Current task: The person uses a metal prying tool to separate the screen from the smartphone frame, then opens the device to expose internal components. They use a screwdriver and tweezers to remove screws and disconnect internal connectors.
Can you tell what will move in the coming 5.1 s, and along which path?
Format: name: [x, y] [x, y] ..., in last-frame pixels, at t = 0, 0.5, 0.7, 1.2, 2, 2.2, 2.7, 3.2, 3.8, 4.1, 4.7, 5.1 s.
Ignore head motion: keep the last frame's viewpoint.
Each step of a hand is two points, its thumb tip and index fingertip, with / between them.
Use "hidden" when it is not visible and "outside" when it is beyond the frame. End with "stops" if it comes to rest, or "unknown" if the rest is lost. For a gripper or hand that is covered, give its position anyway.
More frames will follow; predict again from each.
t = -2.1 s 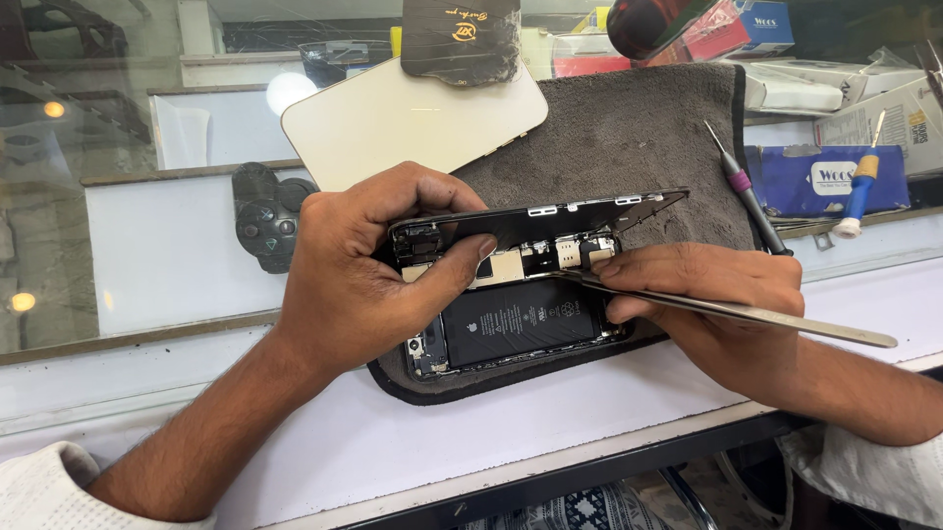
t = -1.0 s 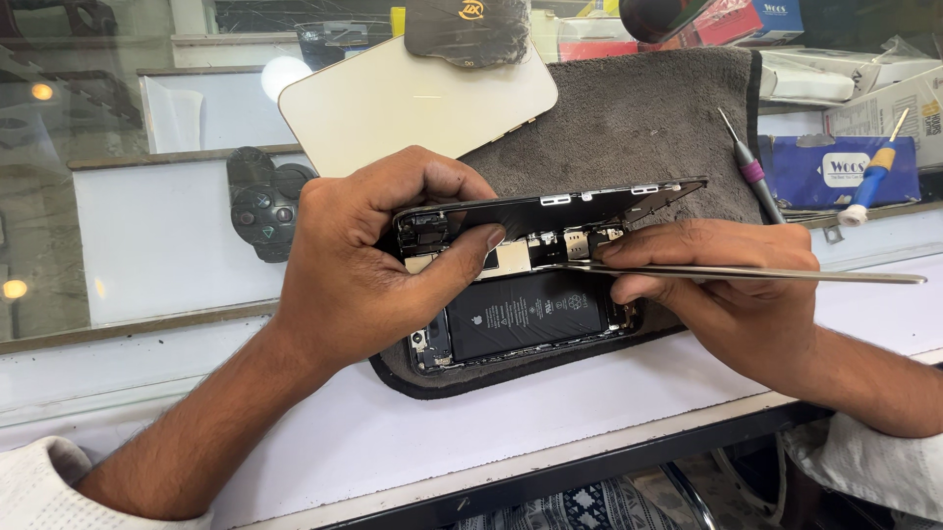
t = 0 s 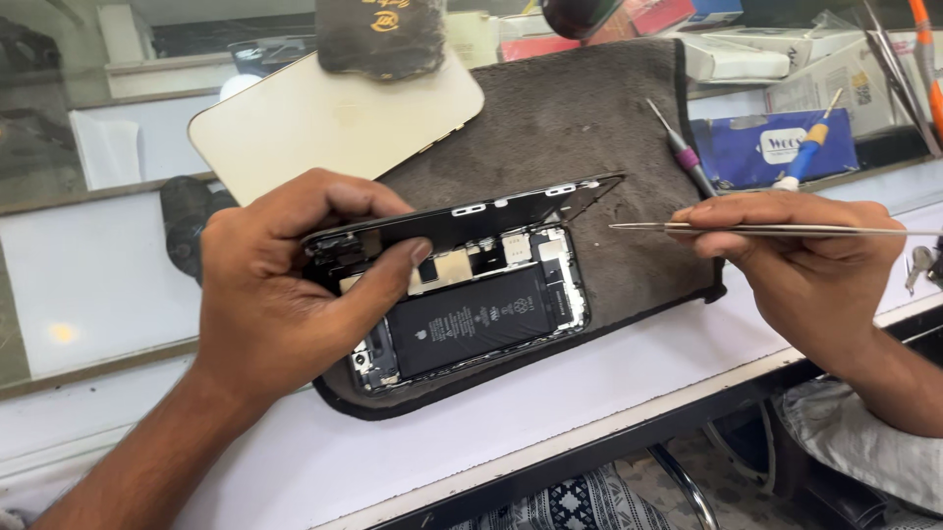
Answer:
long metal tweezers: [774, 228] [794, 236] [770, 241] [775, 230] [767, 110] [757, 116] [740, 115] stops
gray screwdriver with purple band: [690, 160] [690, 160] [690, 160] [690, 160] [690, 160] [690, 160] [694, 163] [767, 191] [600, 260] [597, 255] [581, 249] [570, 247]
right hand: [703, 233]/[700, 218] [696, 243]/[694, 223] [681, 248]/[680, 224] [685, 250]/[677, 217] [744, 135]/[782, 145] [743, 147]/[787, 131] [702, 201]/[726, 192] [798, 212]/[801, 183] [651, 267]/[636, 254] [645, 261]/[632, 250] [633, 251]/[621, 245] [633, 253]/[605, 238]

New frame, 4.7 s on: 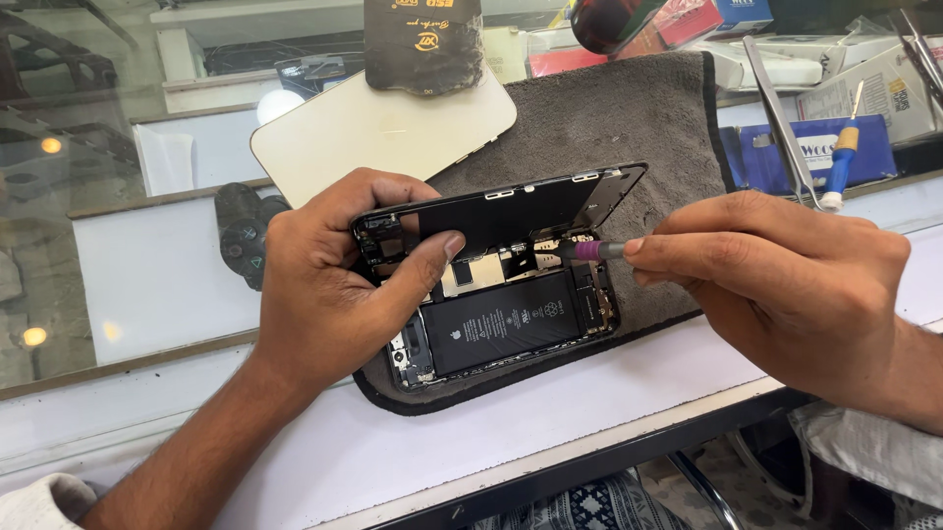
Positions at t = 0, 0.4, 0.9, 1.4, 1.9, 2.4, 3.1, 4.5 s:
gray screwdriver with purple band: [609, 250] [594, 248] [579, 260] [541, 255] [535, 249] hidden hidden hidden
right hand: [660, 253]/[648, 247] [660, 255]/[632, 240] [637, 300]/[613, 259] [631, 278]/[569, 243] [633, 264]/[558, 244] [621, 261]/[534, 249] [622, 249]/[546, 236] [600, 268]/[570, 238]

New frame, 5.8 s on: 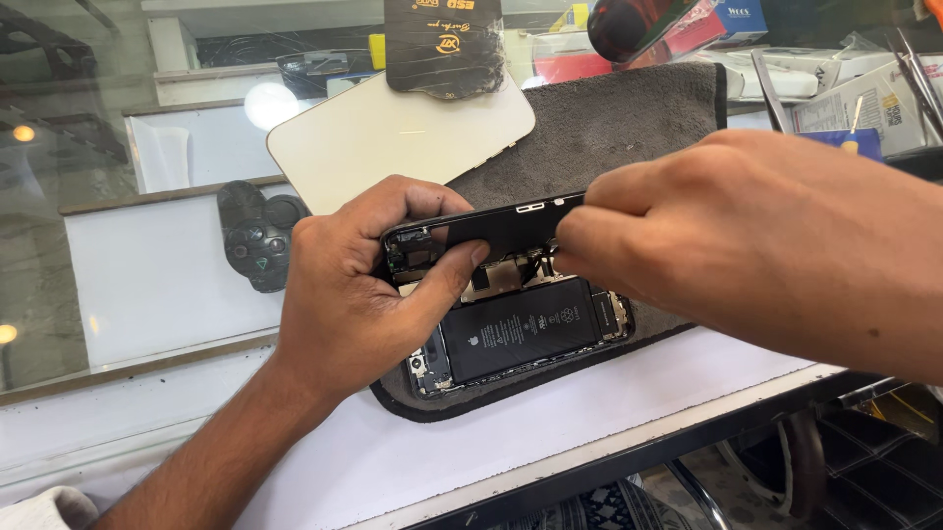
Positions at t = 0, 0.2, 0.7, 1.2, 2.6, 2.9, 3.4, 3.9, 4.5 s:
long metal tweezers: [775, 100] [775, 100] [775, 100] [775, 100] [810, 124] [894, 79] [910, 140] [776, 290] [730, 274]
blue and yellow screwdriver: [850, 146] [850, 146] [850, 146] [850, 146] hidden [844, 128] [894, 67] stops
right hand: [619, 283]/[592, 248] [624, 279]/[566, 252] [633, 281]/[602, 242] [639, 279]/[578, 253] [821, 157]/[835, 105] [900, 84]/[908, 59] [889, 144]/[911, 129] [661, 288]/[664, 265] [630, 275]/[635, 256]

